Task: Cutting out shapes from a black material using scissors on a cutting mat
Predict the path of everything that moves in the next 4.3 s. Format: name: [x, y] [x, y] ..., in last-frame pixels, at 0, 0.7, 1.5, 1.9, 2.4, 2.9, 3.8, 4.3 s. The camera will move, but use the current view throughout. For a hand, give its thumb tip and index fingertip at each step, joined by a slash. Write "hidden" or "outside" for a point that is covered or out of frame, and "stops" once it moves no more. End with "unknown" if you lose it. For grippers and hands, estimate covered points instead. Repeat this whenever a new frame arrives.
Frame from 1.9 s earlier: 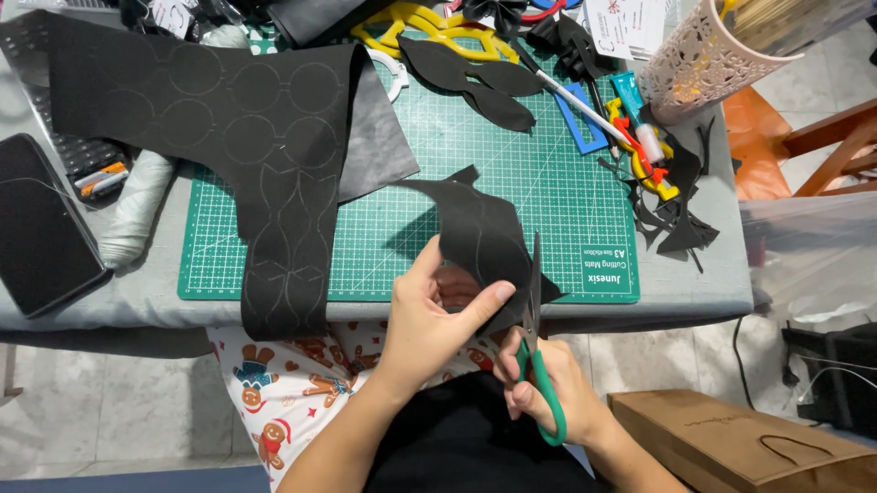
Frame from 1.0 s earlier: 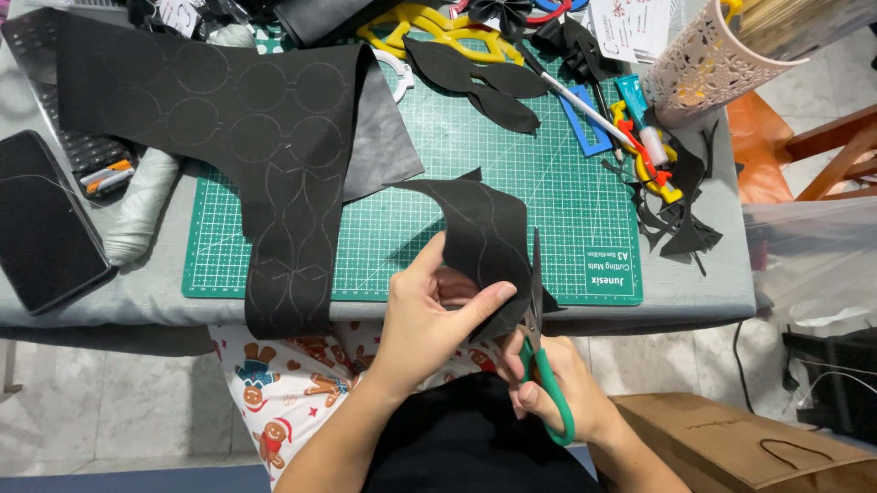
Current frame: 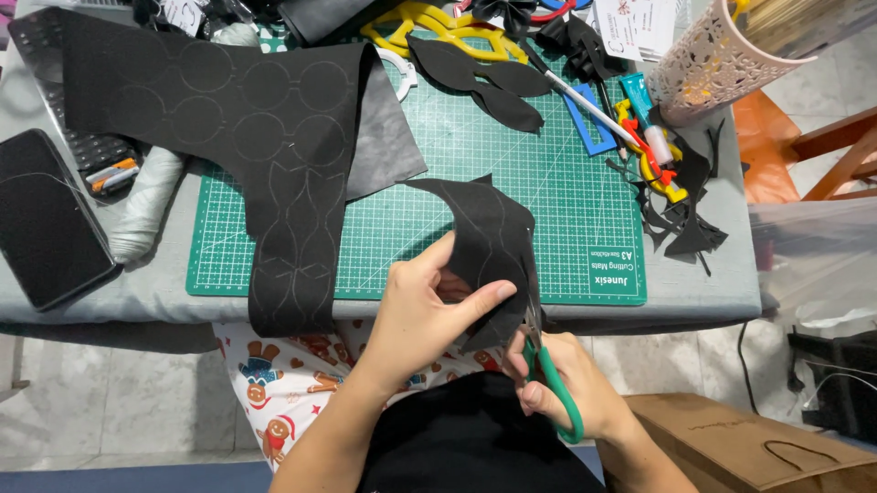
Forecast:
green-handled scissors: [536, 337] [533, 340] [538, 347] [530, 346] [534, 347] [535, 347] [545, 383] [548, 392]
small black fabric piece with traced outline: [493, 255] [500, 256] [499, 262] [503, 269] [501, 271] [503, 274] [503, 284] [507, 284]
left hand: [510, 290]/[486, 275] [514, 292]/[507, 249] [506, 294]/[501, 233] [508, 309]/[506, 238] [503, 313]/[502, 234] [500, 310]/[495, 225] [502, 304]/[467, 290] [510, 300]/[459, 288]
right hand: [524, 389]/[525, 381] [529, 392]/[515, 378] [533, 400]/[536, 391] [535, 403]/[524, 385] [530, 402]/[539, 389] [527, 400]/[544, 390] [505, 393]/[510, 388] [499, 387]/[523, 412]

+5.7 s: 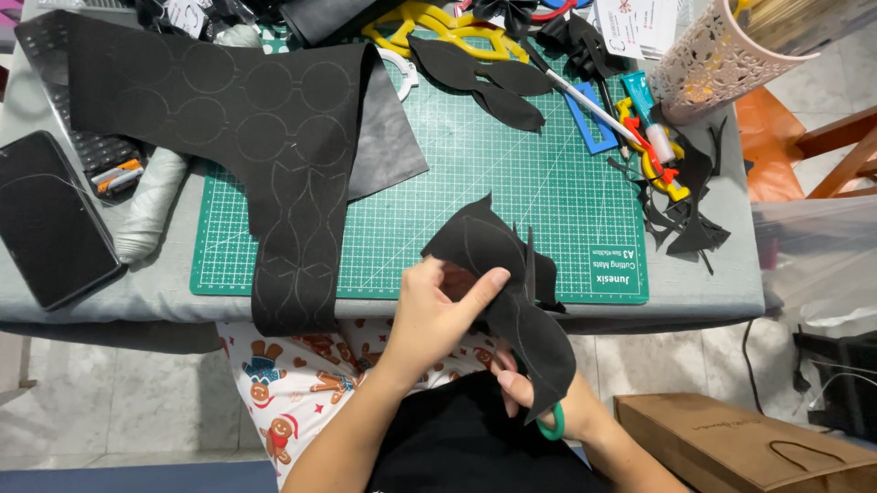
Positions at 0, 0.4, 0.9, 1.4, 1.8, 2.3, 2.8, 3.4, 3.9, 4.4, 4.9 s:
green-handled scissors: [532, 294] [535, 293] [531, 297] [535, 318] [533, 328] stops
small black fabric piece with traced outline: [510, 294] [514, 297] [509, 297] [509, 306] [503, 310] [496, 308] stops
left hand: [502, 276]/[494, 268] [509, 283]/[491, 226] [504, 280]/[484, 213] [508, 291]/[498, 218] [500, 294]/[494, 217] [504, 289]/[505, 213] [501, 290]/[499, 202] [501, 279]/[485, 296] [499, 280]/[464, 301] [502, 280]/[499, 290] [501, 282]/[488, 302]
right hand: [498, 375]/[508, 371] [502, 371]/[497, 363] [508, 369]/[513, 364] [515, 373]/[520, 374] [513, 363]/[519, 366] [502, 368]/[502, 357] [505, 366]/[511, 366] [501, 371]/[512, 364] [510, 375]/[528, 373] [507, 377]/[520, 368] [515, 377]/[535, 374]

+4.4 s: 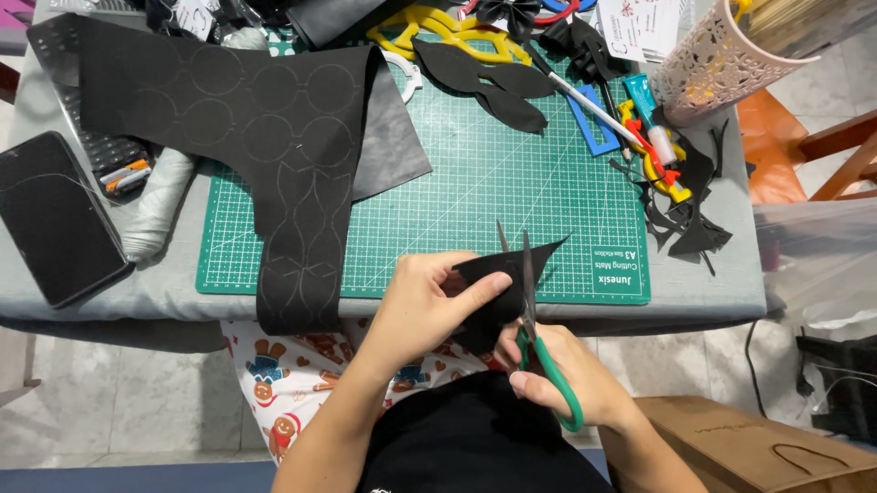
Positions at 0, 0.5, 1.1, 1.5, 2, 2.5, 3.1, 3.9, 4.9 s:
green-handled scissors: [529, 329] [534, 331] [537, 334] [533, 329] [526, 333] [526, 324] [542, 331] [550, 328] [536, 313]
small black fabric piece with traced outline: [496, 304] [496, 306] [496, 310] [506, 309] [506, 310] [496, 298] [475, 314] [480, 305] [482, 245]
left hand: [505, 280]/[502, 290] [505, 282]/[492, 302] [504, 285]/[493, 306] [513, 282]/[510, 294] [512, 282]/[502, 307] [497, 271]/[450, 298] [499, 281]/[474, 297] [454, 251]/[485, 278] [522, 270]/[511, 281]
right hand: [511, 376]/[523, 368] [518, 377]/[538, 374] [520, 375]/[547, 378] [512, 373]/[526, 373] [509, 372]/[507, 370] [516, 372]/[514, 366] [545, 386]/[547, 370] [538, 376]/[552, 374] [508, 351]/[519, 349]

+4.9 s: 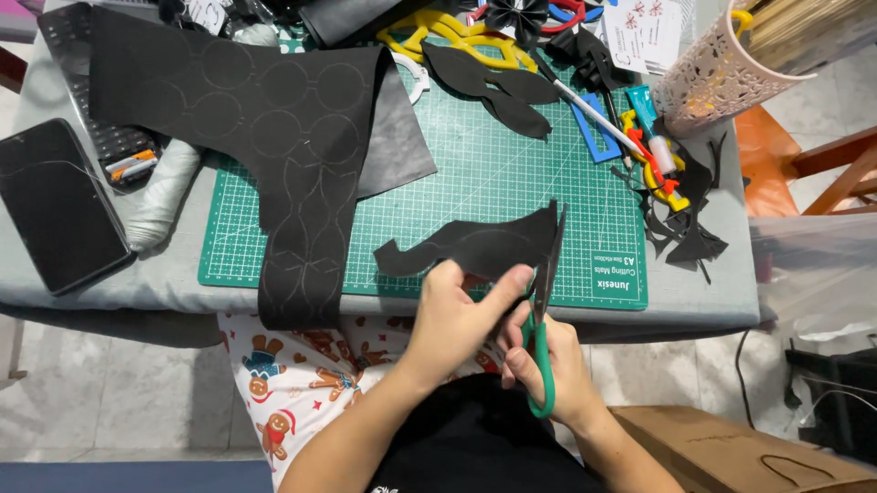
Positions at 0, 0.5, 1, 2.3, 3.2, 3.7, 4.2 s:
small black fabric piece with traced outline: [486, 246] [476, 231] [483, 236] [484, 245] [484, 214] [488, 220] [495, 217]
left hand: [525, 272]/[514, 283] [496, 258]/[480, 274] [496, 270]/[495, 278] [505, 274]/[498, 302] [511, 276]/[476, 227] [506, 276]/[473, 221] [512, 273]/[473, 244]
right hand: [509, 351]/[519, 351] [532, 388]/[531, 374] [527, 388]/[531, 364] [515, 382]/[508, 366] [517, 375]/[512, 358] [517, 371]/[518, 369] [519, 371]/[513, 359]

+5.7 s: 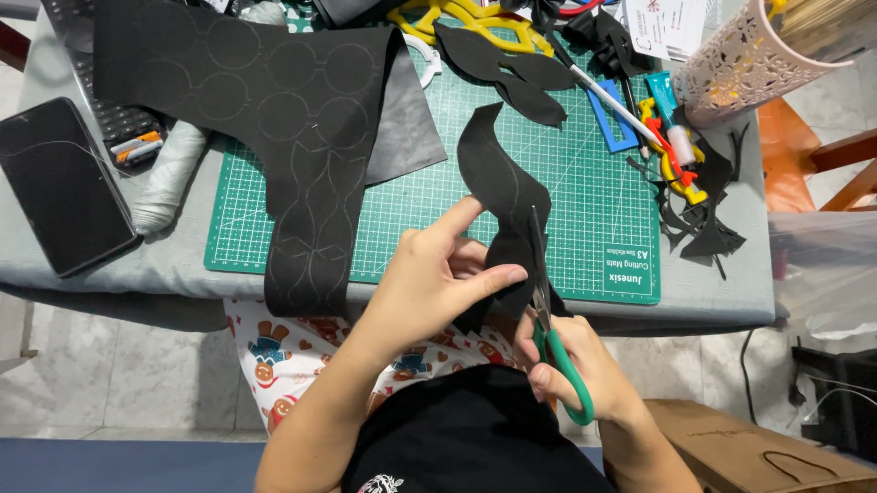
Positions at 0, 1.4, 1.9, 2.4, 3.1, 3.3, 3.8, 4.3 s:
small black fabric piece with traced outline: [515, 219] [524, 241] [523, 245] [528, 257] [528, 261] [524, 260] [514, 264] [514, 262]
left hand: [523, 275]/[478, 247] [522, 295]/[495, 253] [518, 295]/[524, 219] [518, 289]/[523, 219] [522, 291]/[536, 203] [518, 279]/[510, 201] [512, 278]/[505, 282] [512, 280]/[504, 282]
right hand: [531, 370]/[536, 365] [547, 386]/[541, 366] [544, 382]/[548, 368] [549, 386]/[541, 363] [541, 379]/[547, 366] [531, 372]/[543, 365] [506, 366]/[519, 375] [507, 365]/[522, 377]

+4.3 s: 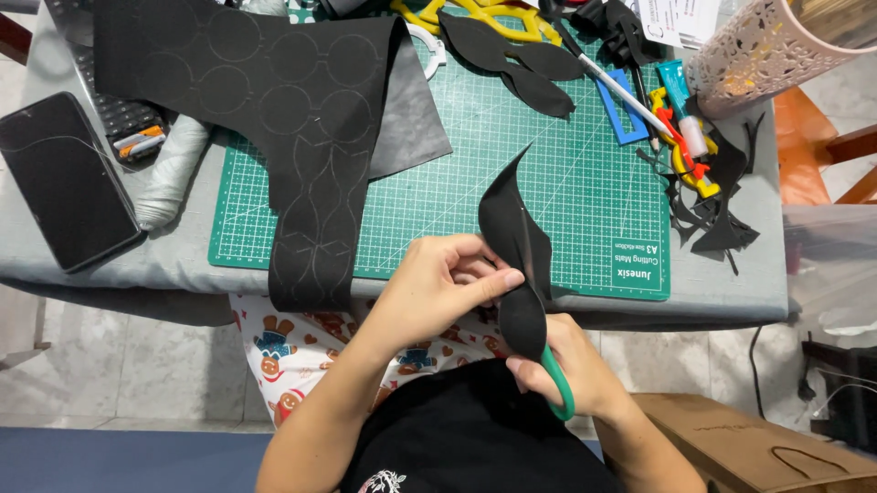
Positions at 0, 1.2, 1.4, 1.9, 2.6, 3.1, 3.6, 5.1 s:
green-handled scissors: [543, 326] [540, 294] [540, 294] [537, 296] [542, 301] stops
left hand: [519, 279]/[511, 281] [515, 263]/[514, 272] [516, 264]/[517, 270] [518, 258]/[514, 262] [521, 262]/[522, 262] [526, 271]/[516, 283] [520, 269]/[508, 284] [518, 247]/[518, 258]
right hand: [514, 364]/[528, 376] [503, 359]/[516, 354] [505, 357]/[516, 351] [502, 355]/[509, 372] [509, 355]/[522, 363] [510, 362]/[513, 354] [513, 358]/[523, 358] [517, 364]/[527, 351]

